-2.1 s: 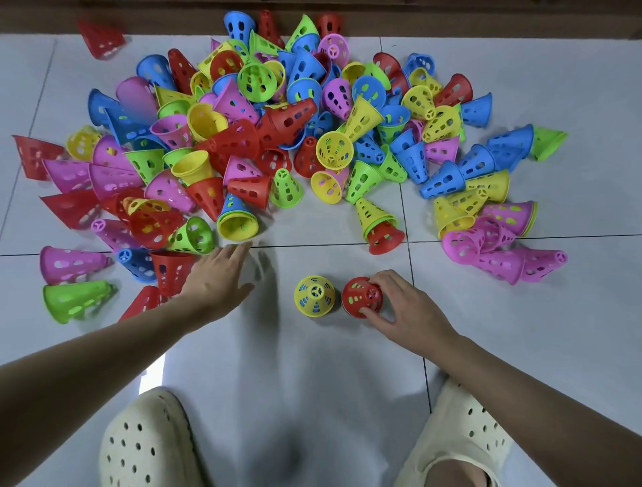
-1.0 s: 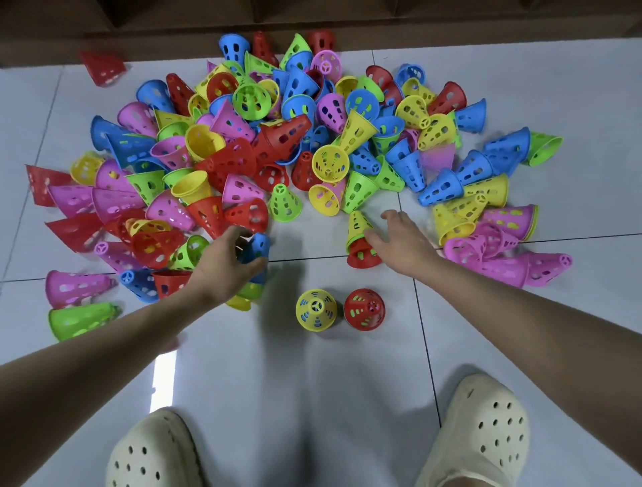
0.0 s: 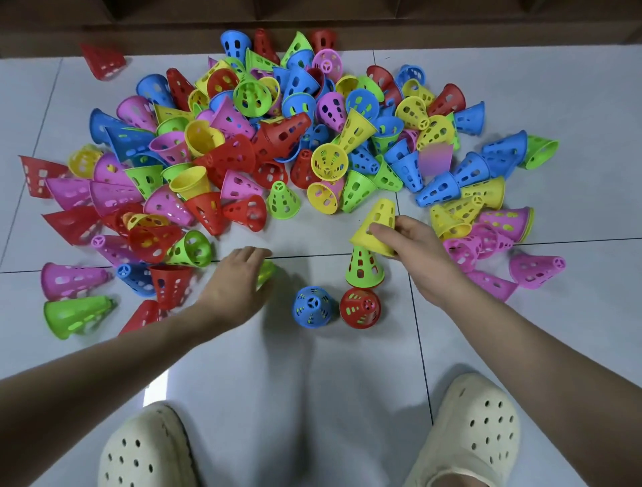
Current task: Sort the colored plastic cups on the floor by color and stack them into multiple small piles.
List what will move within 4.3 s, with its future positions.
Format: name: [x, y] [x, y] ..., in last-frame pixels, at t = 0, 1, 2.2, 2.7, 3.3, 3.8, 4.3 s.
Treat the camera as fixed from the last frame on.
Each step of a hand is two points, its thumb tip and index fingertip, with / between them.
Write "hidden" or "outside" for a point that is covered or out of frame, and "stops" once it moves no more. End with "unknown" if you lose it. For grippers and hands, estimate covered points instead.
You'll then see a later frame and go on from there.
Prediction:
green perforated cup: [264, 272] [265, 266] [312, 307] [312, 307] hidden hidden hidden
yellow perforated cup: hidden hidden [262, 314] [244, 317] [310, 298] [309, 303] [305, 296]
yellow perforated cup: [376, 228] [361, 310] hidden hidden hidden hidden hidden
green perforated cup: [364, 266] [364, 266] [362, 309] [361, 308] [360, 310] [360, 310] hidden
red perforated cup: [363, 260] [363, 260] [363, 260] [363, 260] [363, 267] [383, 270] [362, 310]
left hand: [274, 279]/[267, 255] [277, 285]/[264, 259] [289, 318]/[290, 299] [253, 332]/[245, 303] [315, 306]/[298, 283] [312, 312]/[311, 282] [313, 293]/[311, 256]
right hand: [372, 229]/[370, 228] [380, 272]/[393, 264] [356, 317]/[360, 294] [361, 316]/[367, 289] [364, 265]/[373, 249] [398, 262]/[399, 253] [360, 319]/[360, 295]

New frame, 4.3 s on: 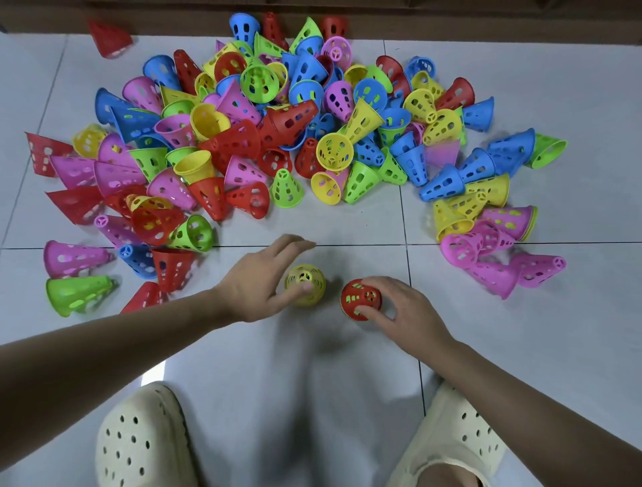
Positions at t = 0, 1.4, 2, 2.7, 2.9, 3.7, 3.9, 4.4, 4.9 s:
green perforated cup: [286, 189] [312, 213] [305, 269] [306, 288] stops
yellow perforated cup: [334, 152] [331, 150] [351, 171] [391, 251] [397, 265] [372, 297] [364, 302] stops
red perforated cup: [249, 199] [249, 199] [249, 199] [249, 199] [249, 199] [243, 247] [248, 275] [247, 287] [281, 281]
left hand: [313, 281]/[312, 244] [312, 215]/[300, 204] [306, 271]/[298, 252] [299, 302]/[302, 269] [285, 297]/[292, 272] [262, 254]/[260, 243] [260, 279]/[245, 267] [261, 296]/[235, 288] [298, 293]/[287, 269]
right hand: [359, 309]/[360, 286] [356, 180]/[337, 168] [355, 192]/[364, 192] [386, 247]/[413, 214] [385, 259]/[416, 213] [369, 313]/[366, 274] [365, 314]/[363, 280] [362, 320]/[368, 288] [455, 278]/[459, 282]

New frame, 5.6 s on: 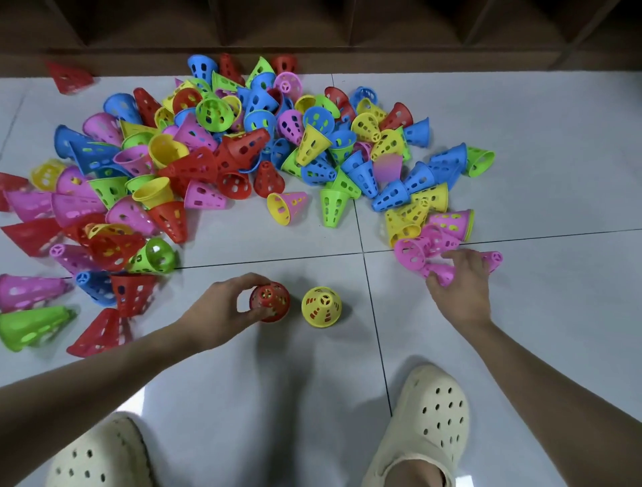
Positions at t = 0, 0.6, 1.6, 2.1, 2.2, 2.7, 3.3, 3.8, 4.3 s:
red perforated cup: [270, 301] [284, 314] hidden hidden hidden hidden hidden hidden hidden
pink perforated cup: [439, 272] [449, 281] [430, 268] [348, 285] [337, 290] [342, 295] [348, 286] stops
pink perforated cup: [411, 253] [411, 253] [361, 220] [272, 300] [272, 300] [302, 294] [307, 292] stops
pink perforated cup: [438, 240] [438, 240] [438, 240] [438, 240] [438, 240] [438, 240] [438, 240] [441, 257] [435, 230]
pink perforated cup: [488, 261] [488, 261] [488, 261] [488, 261] [488, 261] [488, 261] [488, 261] [476, 267] [462, 258]
left hand: [274, 313]/[272, 289] [422, 242]/[412, 224] [379, 231]/[359, 218] [282, 308]/[266, 288] [281, 312]/[265, 290] [309, 297]/[291, 287] [441, 261]/[432, 240] [441, 267]/[434, 247] [451, 249]/[438, 231]
right hand: [433, 277]/[445, 264] [442, 291]/[455, 272] [418, 266]/[425, 285] [340, 296]/[349, 274] [332, 301]/[341, 275] [338, 308]/[339, 284] [489, 267]/[513, 260] [482, 267]/[487, 256] [466, 258]/[471, 248]

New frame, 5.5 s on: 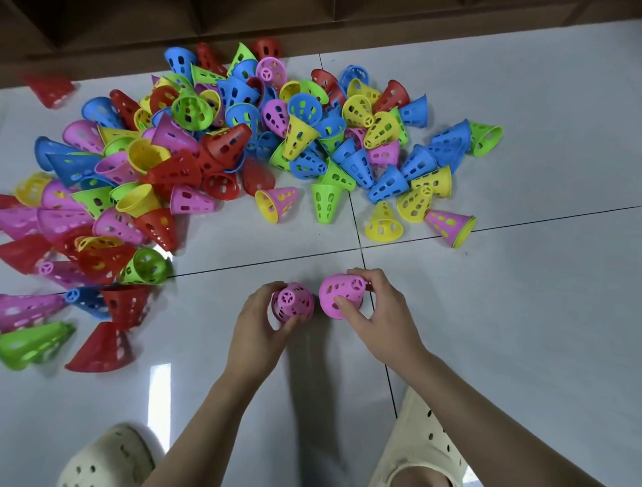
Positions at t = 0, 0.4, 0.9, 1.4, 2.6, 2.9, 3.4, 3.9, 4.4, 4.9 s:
pink perforated cup: [282, 202] [282, 202] [282, 202] [289, 198] [294, 302] [297, 291] [299, 286] [299, 286] [299, 286] hidden
yellow perforated cup: [266, 206] [266, 206] [266, 206] [266, 206] [266, 206] [266, 206] [266, 206] [282, 228] [272, 226] [300, 281]
yellow perforated cup: [383, 224] [383, 224] [383, 224] [383, 224] [395, 237] [377, 240] [340, 301] stops
left hand: [302, 318]/[288, 289] [251, 312]/[262, 273] [290, 196]/[273, 179] [291, 212]/[280, 193] [304, 311]/[292, 287] [309, 300]/[295, 277] [311, 296]/[295, 267] [288, 238]/[268, 208] [271, 230]/[259, 223] [303, 287]/[294, 268]
right hand: [339, 301]/[349, 277] [335, 311]/[342, 286] [389, 303]/[378, 274] [392, 287]/[387, 271] [383, 249]/[409, 240] [365, 246]/[377, 232] [336, 317]/[339, 288] [335, 315]/[341, 285] [336, 314]/[342, 286] [334, 317]/[343, 277]

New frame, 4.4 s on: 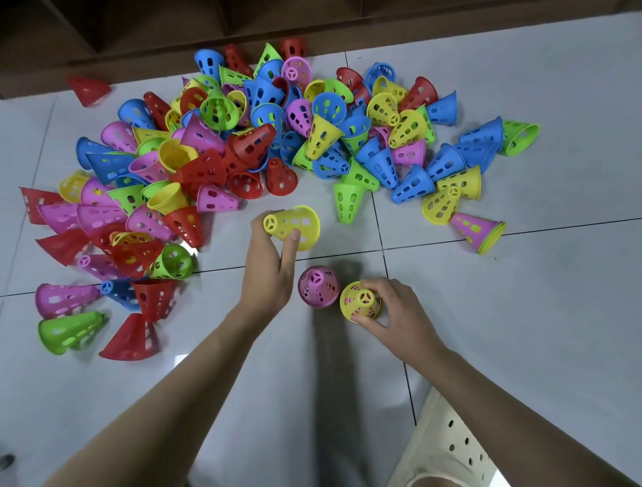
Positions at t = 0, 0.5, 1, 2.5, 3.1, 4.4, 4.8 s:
yellow perforated cup: [294, 227] [321, 284] [327, 282] [329, 289] [329, 289] hidden hidden
pink perforated cup: [475, 231] [475, 231] [460, 221] [364, 301] [357, 307] stops
green perforated cup: hidden hidden hidden [399, 235] [399, 235] [332, 209] [367, 269]
green perforated cup: [348, 202] [348, 202] [348, 202] [342, 195] [319, 267] [312, 280] hidden
pink perforated cup: [217, 199] [217, 199] [217, 199] [217, 199] [217, 199] [259, 219] [324, 283]
left hand: [292, 230]/[281, 223] [323, 288]/[314, 269] [327, 295]/[319, 274] [349, 205]/[330, 199] [317, 273]/[315, 258] [266, 218]/[254, 202] [332, 287]/[328, 261]
right hand: [355, 317]/[362, 288] [354, 319]/[363, 279] [447, 232]/[468, 208] [359, 311]/[363, 284] [386, 268]/[390, 256] [327, 226]/[337, 212] [355, 285]/[364, 251]

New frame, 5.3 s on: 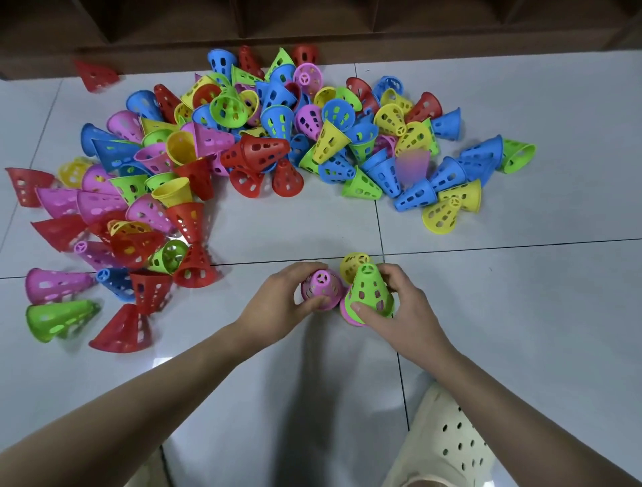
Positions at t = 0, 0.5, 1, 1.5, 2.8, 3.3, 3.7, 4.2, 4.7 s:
yellow perforated cup: [354, 266] [354, 266] [354, 266] [358, 266] [363, 303] stops
red perforated cup: [196, 268] [196, 268] [217, 273] [269, 235] [321, 290] stops
yellow perforated cup: [440, 216] [440, 216] [440, 216] [440, 216] [440, 216] [440, 216] [435, 220] [423, 238] [388, 285]
green perforated cup: [361, 186] [361, 186] [361, 186] [361, 186] [361, 186] [361, 186] [378, 194] [354, 228] [313, 225]
left hand: [327, 298]/[326, 270] [223, 278]/[198, 259] [238, 273]/[204, 276] [295, 245]/[271, 228] [312, 249]/[306, 235] [351, 213]/[358, 180] [374, 200]/[380, 169] [363, 234]/[352, 206] [336, 223]/[330, 225]
right hand: [353, 308]/[367, 275] [354, 320]/[359, 289] [379, 258]/[377, 242] [360, 274]/[356, 252] [354, 323]/[357, 287] [456, 226]/[473, 213] [435, 220]/[445, 203] [428, 233]/[434, 233] [396, 277]/[404, 274]

